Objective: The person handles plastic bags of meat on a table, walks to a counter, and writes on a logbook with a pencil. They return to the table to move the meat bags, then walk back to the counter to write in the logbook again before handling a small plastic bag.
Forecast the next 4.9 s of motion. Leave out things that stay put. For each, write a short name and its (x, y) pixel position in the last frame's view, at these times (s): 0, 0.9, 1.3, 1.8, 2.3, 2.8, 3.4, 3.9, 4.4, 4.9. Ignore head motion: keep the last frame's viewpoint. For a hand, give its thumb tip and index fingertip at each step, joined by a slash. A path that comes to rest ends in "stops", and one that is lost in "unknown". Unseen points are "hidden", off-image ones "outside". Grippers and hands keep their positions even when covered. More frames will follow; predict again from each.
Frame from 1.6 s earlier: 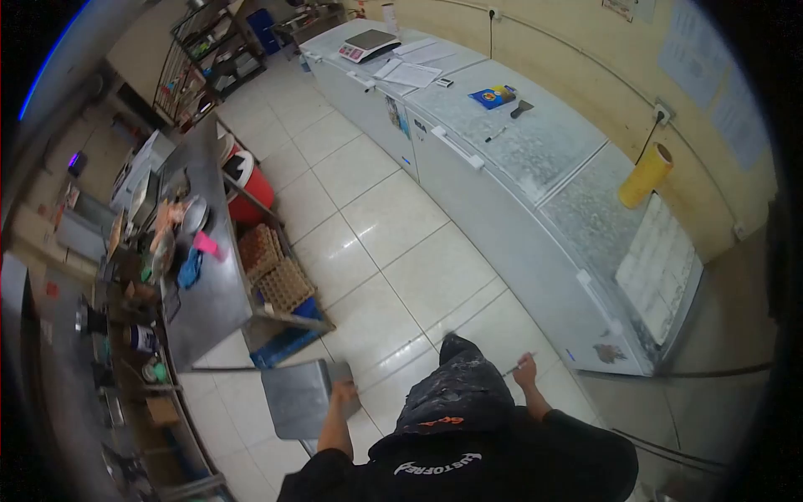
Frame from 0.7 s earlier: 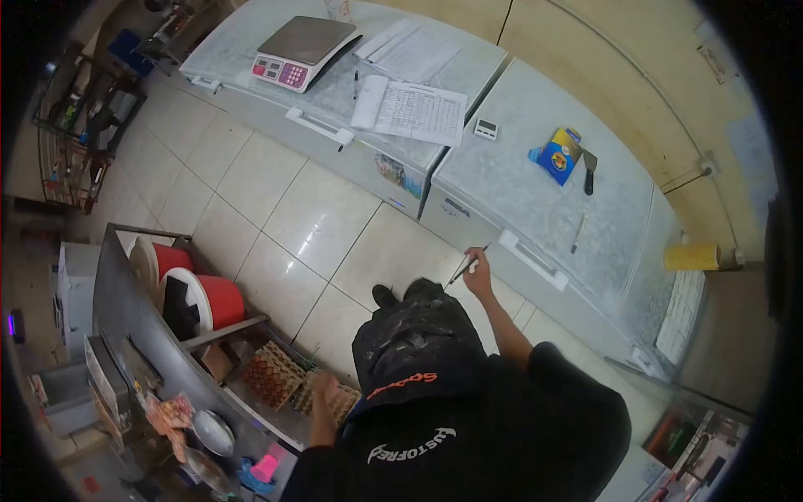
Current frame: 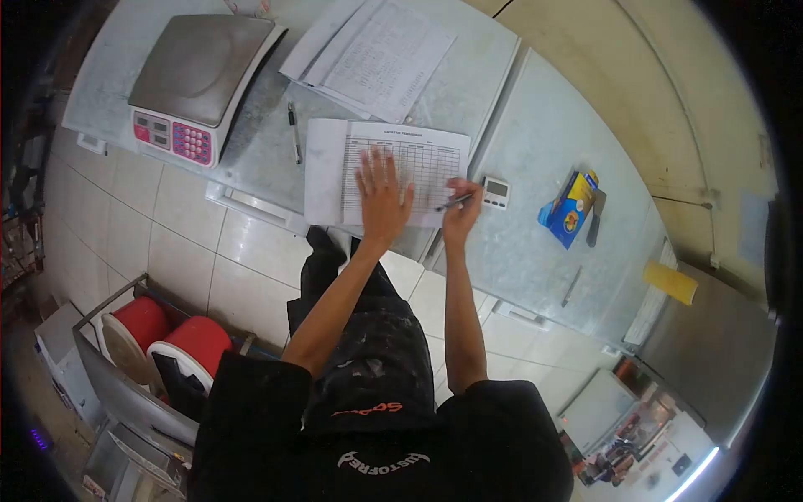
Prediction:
dark green pencil: (454, 202) (294, 118) (332, 159) (365, 170) (375, 162) (379, 161) (382, 162) (382, 163) (379, 161) (332, 193)
open logbook with printed table: (386, 173) (374, 172) (374, 172) (374, 172) (374, 173) (372, 171) (374, 172) (372, 170) (372, 170) (361, 176)
small white eraser: hidden (405, 117) (417, 119) (423, 130) (403, 174) (399, 177) (395, 176) (396, 180) hidden hidden
left hand: (410, 184)/(395, 157) (302, 132)/(299, 108) (334, 186)/(348, 164) (367, 197)/(373, 176) (380, 194)/(378, 164) (380, 193)/(376, 165) (373, 193)/(375, 169) (373, 195)/(375, 169) (373, 196)/(376, 168) (350, 220)/(349, 199)
right hand: (453, 185)/(456, 184) (408, 124)/(415, 111) (408, 122)/(416, 115) (418, 134)/(428, 131) (403, 180)/(406, 173) (397, 182)/(401, 178) (391, 180)/(397, 182) (393, 181)/(399, 182) (398, 180)/(404, 182) (411, 140)/(417, 128)

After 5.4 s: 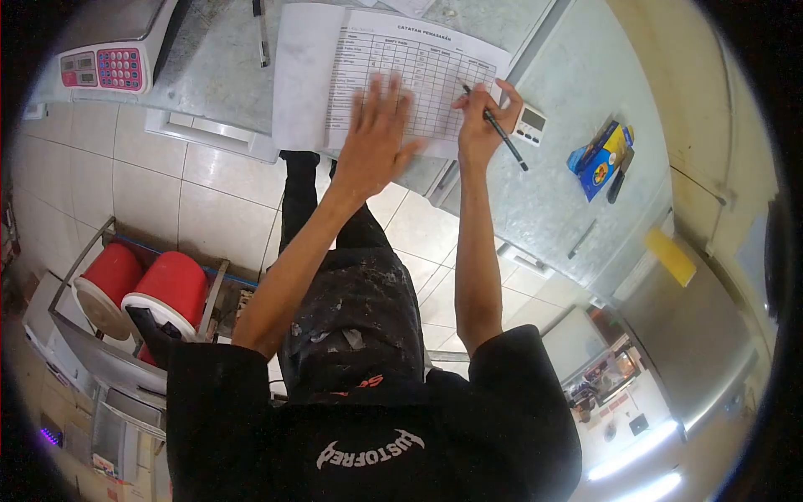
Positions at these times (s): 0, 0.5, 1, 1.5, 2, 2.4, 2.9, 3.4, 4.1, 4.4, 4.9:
dark green pencil: (496, 127) (470, 121) (465, 124) (464, 125) (376, 102) (316, 128) (302, 135) (302, 135) (289, 159) (287, 164) (389, 105)
open logbook with printed table: (386, 85) (384, 82) (380, 82) (379, 80) (376, 78) (368, 83) (371, 76) (371, 76) (371, 76) (371, 76) (381, 81)
small white eraser: hidden hidden hidden hidden hidden (464, 17) hidden hidden hidden (336, 185) (420, 100)
left hand: (427, 139)/(417, 90) (388, 160)/(398, 131) (389, 156)/(399, 128) (385, 155)/(399, 131) (389, 117)/(378, 84) (367, 149)/(368, 121) (265, 224)/(261, 219) (272, 152)/(269, 149) (231, 174)/(233, 169) (236, 202)/(234, 179) (366, 129)/(381, 95)
right hand: (472, 87)/(475, 92) (426, 79)/(440, 97) (421, 79)/(428, 93) (423, 80)/(433, 98) (421, 51)/(429, 37) (456, 23)/(467, 12) (441, 222)/(449, 218) (343, 220)/(346, 215) (329, 236)/(333, 230) (334, 193)/(339, 186) (420, 105)/(427, 99)

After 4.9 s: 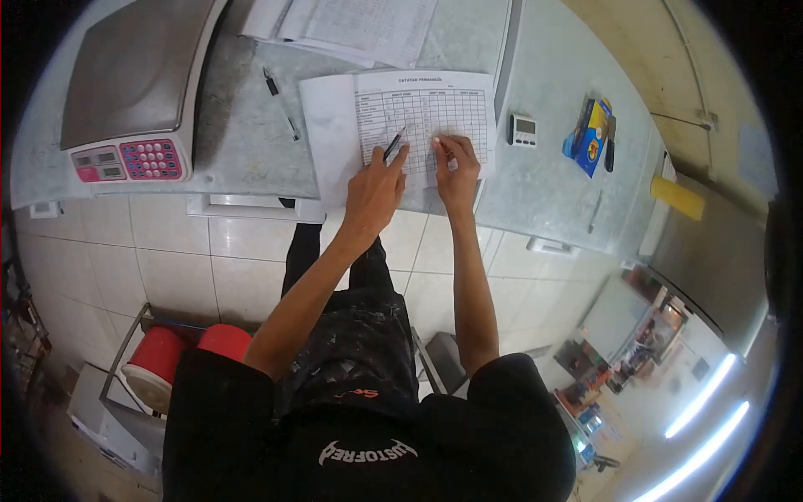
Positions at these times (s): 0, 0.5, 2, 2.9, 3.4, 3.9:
dark green pencil: (394, 143) (426, 160) (402, 139) (497, 155) (473, 167) (481, 166)
small white eraser: (435, 141) (424, 137) (445, 87) hidden hidden hidden
left hand: (401, 176)/(406, 145) (392, 182)/(398, 151) (395, 184)/(401, 155) (471, 234)/(486, 215) (411, 182)/(420, 164) (409, 183)/(418, 168)
right hand: (437, 145)/(441, 138) (425, 139)/(430, 136) (446, 92)/(452, 92) (489, 120)/(493, 127) (434, 130)/(444, 142) (433, 130)/(443, 141)

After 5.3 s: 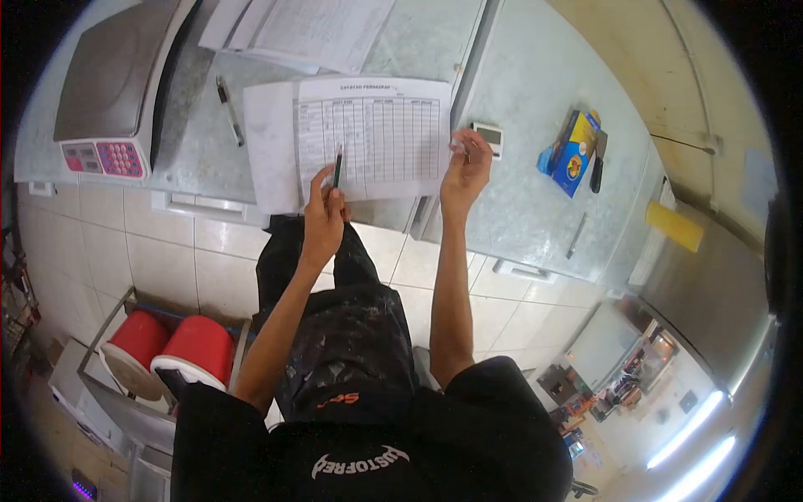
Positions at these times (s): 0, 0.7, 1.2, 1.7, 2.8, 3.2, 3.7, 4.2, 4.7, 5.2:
dark green pencil: (338, 169) (345, 121) (340, 139) (333, 137) (327, 140) (394, 140) (425, 149) (419, 152) stops
small white eraser: hidden (374, 131) (378, 131) hidden (386, 60) stops
left hand: (338, 188)/(336, 169) (348, 165)/(341, 129) (344, 180)/(335, 141) (327, 168)/(331, 144) (333, 177)/(340, 142) (406, 185)/(408, 172) (222, 154)/(206, 135) (229, 149)/(214, 131) (230, 149)/(218, 133) (227, 149)/(222, 133)
right hand: (444, 144)/(457, 124) (369, 132)/(374, 125) (368, 136)/(370, 127) (365, 132)/(370, 128) (379, 66)/(383, 57) (389, 152)/(389, 142) (374, 117)/(385, 129) stops

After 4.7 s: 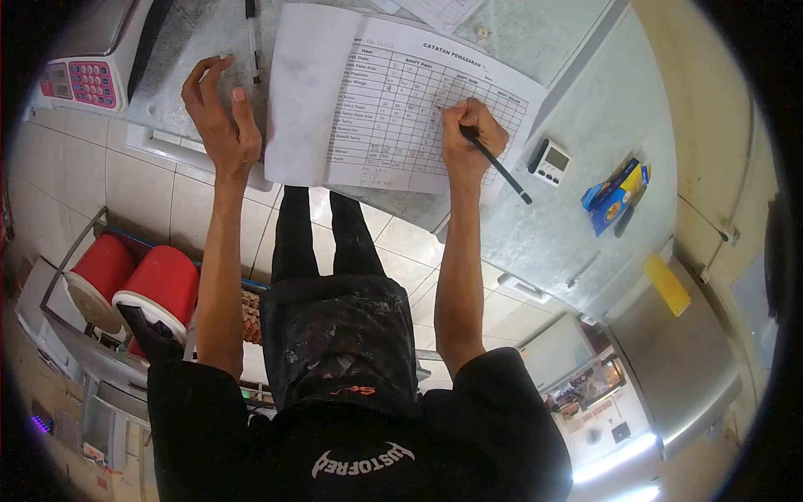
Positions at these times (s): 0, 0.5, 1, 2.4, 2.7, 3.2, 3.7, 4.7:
dark green pencil: (492, 161) (494, 163) (492, 171) (345, 95) (345, 95) (345, 95) (345, 95) hidden
small clear plastic bag: hidden hidden hidden hidden hidden hidden (506, 403) (572, 401)
left hand: (243, 87)/(231, 60) (240, 87)/(237, 62) (238, 87)/(239, 65) (460, 189)/(476, 146) (421, 399)/(427, 388) (443, 404)/(431, 388) (501, 410)/(508, 407) (569, 402)/(567, 399)
right hand: (457, 101)/(465, 127) (458, 103)/(465, 126) (495, 107)/(500, 122) (342, 367)/(346, 362) (361, 387)/(358, 381) (471, 399)/(469, 393) (494, 406)/(498, 402) (569, 405)/(568, 406)

